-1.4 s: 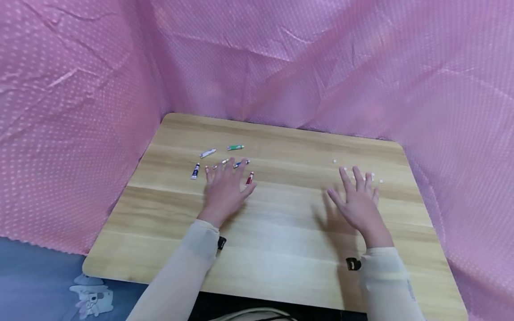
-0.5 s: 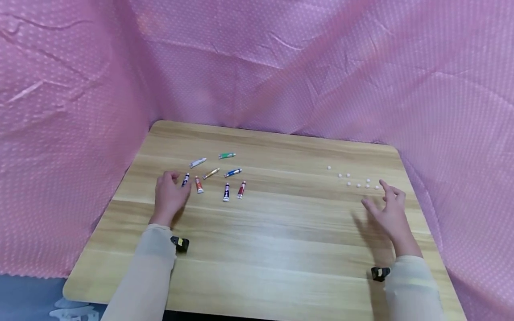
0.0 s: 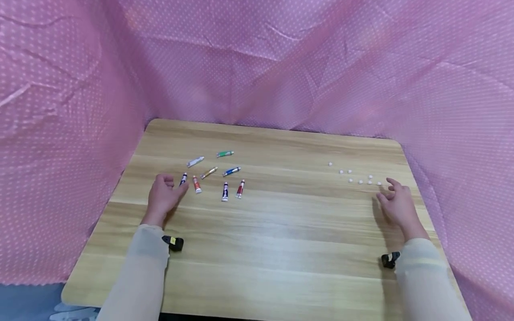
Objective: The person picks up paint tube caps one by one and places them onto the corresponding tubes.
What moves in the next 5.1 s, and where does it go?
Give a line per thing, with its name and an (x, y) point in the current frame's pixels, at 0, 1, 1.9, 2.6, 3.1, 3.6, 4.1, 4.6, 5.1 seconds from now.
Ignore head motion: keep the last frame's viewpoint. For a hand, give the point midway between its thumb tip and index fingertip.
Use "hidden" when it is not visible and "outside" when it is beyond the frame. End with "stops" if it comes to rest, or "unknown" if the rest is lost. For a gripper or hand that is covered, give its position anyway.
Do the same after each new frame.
dark navy paint tube: (184, 179) (185, 180) (183, 180) (181, 183) (180, 180) (182, 178) (189, 179) (201, 182) (211, 186)
small white tube cap: (379, 184) (378, 182) (378, 183) (387, 182) (397, 179) (395, 177) (386, 173) (366, 170) (354, 172)
left hand: (178, 180) (179, 186) (175, 182) (173, 183) (172, 181) (176, 181) (182, 182) (194, 184) (202, 187)
right hand: (379, 185) (374, 181) (373, 183) (382, 180) (391, 178) (389, 175) (380, 172) (363, 169) (351, 172)

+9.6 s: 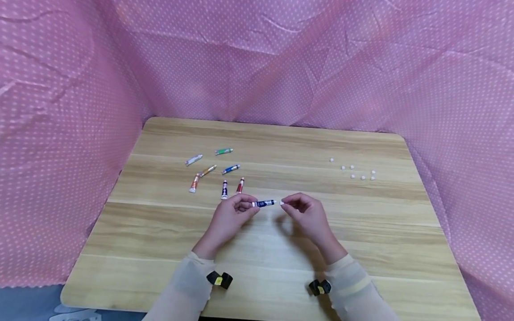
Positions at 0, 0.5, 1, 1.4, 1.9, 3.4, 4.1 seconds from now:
right hand: (278, 203) (277, 203) (277, 204) (275, 205) (276, 212) (267, 212) (273, 213)

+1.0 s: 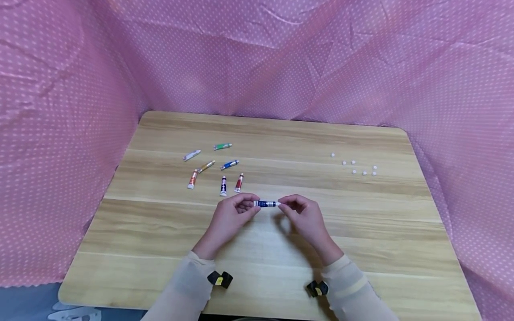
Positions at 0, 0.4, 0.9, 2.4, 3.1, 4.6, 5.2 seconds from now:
dark navy paint tube: (266, 204) (264, 205) (265, 213) (258, 210) (261, 213) (262, 218) (264, 219)
small white tube cap: (278, 204) (276, 205) (277, 214) (271, 210) (275, 213) stops
left hand: (256, 205) (255, 206) (256, 213) (248, 210) (252, 214) (254, 220) (255, 221)
right hand: (275, 204) (273, 206) (274, 213) (265, 213) (271, 214) stops

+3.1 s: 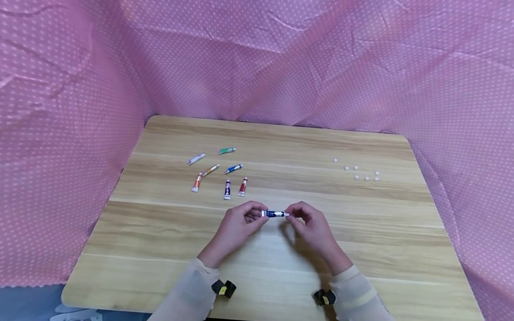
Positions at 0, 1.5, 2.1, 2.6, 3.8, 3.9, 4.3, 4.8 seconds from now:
dark navy paint tube: (273, 214) (274, 219) (276, 220) (275, 218) (278, 204) (278, 202) (279, 199) (282, 194)
small white tube cap: (287, 214) (286, 218) (287, 217) (285, 218) (287, 204) (288, 203) (289, 200) (291, 194)
left hand: (264, 215) (267, 221) (268, 222) (268, 219) (271, 205) (271, 203) (272, 199) (273, 195)
right hand: (282, 215) (283, 218) (284, 218) (282, 220) (314, 203) (320, 200) (344, 196) (365, 191)

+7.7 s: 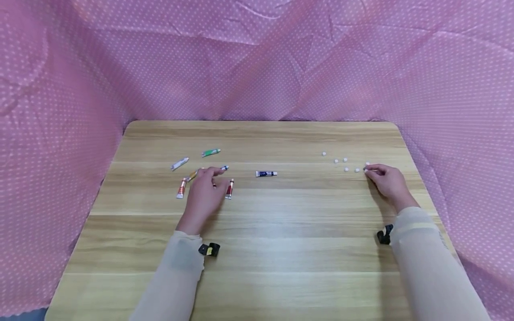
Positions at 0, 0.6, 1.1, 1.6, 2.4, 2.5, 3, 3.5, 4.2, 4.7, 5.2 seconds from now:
orange paint tube: (181, 188) (181, 188) (181, 188) (184, 184) (185, 185) (185, 185) (180, 181) (176, 175) (173, 176) (174, 185) (182, 186)
small white tube cap: (365, 170) (375, 170) (379, 171) (378, 169) (378, 168) (378, 168) (378, 168) (375, 167) (363, 165) (354, 166) (336, 176)
left hand: (223, 176) (198, 184) (188, 182) (185, 180) (181, 189) (181, 188) (176, 184) (174, 178) (169, 179) (172, 183) (180, 189)
right hand: (361, 170) (370, 169) (373, 169) (372, 168) (374, 168) (374, 168) (374, 168) (370, 167) (359, 165) (349, 166) (331, 175)

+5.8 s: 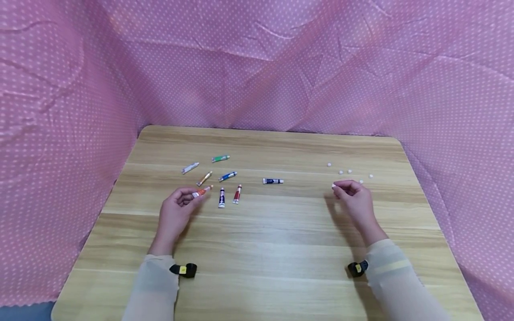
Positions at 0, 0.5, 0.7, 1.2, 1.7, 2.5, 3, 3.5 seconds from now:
orange paint tube: (202, 192) (210, 191) (215, 192) (229, 194) (237, 199) (241, 201) (243, 202) (249, 202)
small white tube cap: (333, 186) (330, 185) (328, 186) (323, 188) (313, 193) (305, 197) (299, 198) (292, 199)
left hand: (198, 193) (205, 193) (210, 194) (222, 196) (230, 200) (233, 202) (235, 203) (242, 203)
right hand: (329, 185) (326, 185) (324, 186) (319, 187) (309, 193) (301, 197) (296, 198) (288, 199)

